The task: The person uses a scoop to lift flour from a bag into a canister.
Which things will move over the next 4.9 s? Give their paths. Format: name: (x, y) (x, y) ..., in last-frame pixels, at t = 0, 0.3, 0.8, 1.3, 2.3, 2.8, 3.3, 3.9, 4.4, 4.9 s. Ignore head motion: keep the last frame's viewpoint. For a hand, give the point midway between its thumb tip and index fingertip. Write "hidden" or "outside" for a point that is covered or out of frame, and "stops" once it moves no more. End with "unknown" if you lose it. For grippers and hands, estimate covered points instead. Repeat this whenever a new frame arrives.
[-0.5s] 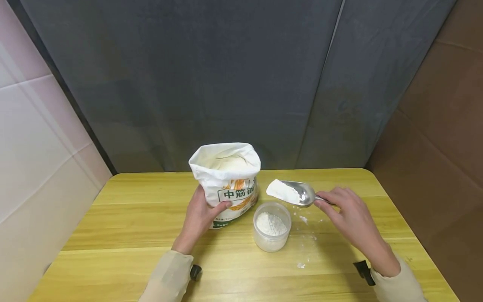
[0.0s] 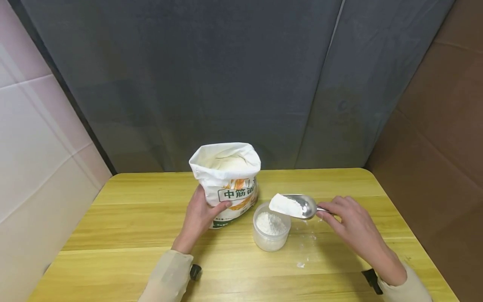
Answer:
metal scoop: (296, 206) (294, 211) (292, 214) (291, 215) (292, 214) (292, 214) (290, 215) (290, 214) (291, 213) (293, 206)

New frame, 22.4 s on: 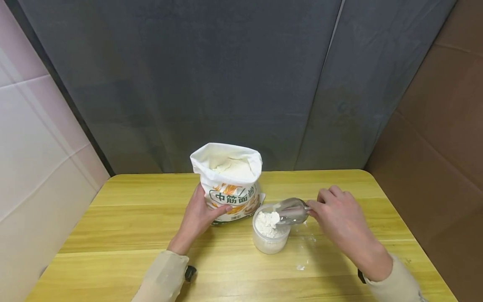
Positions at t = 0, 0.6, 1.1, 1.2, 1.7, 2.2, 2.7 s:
metal scoop: (292, 211) (296, 208) (299, 190) (297, 185) (282, 173) (270, 167) hidden
right hand: (297, 209) (304, 209) (310, 197) (309, 193) (292, 181) (280, 174) unknown

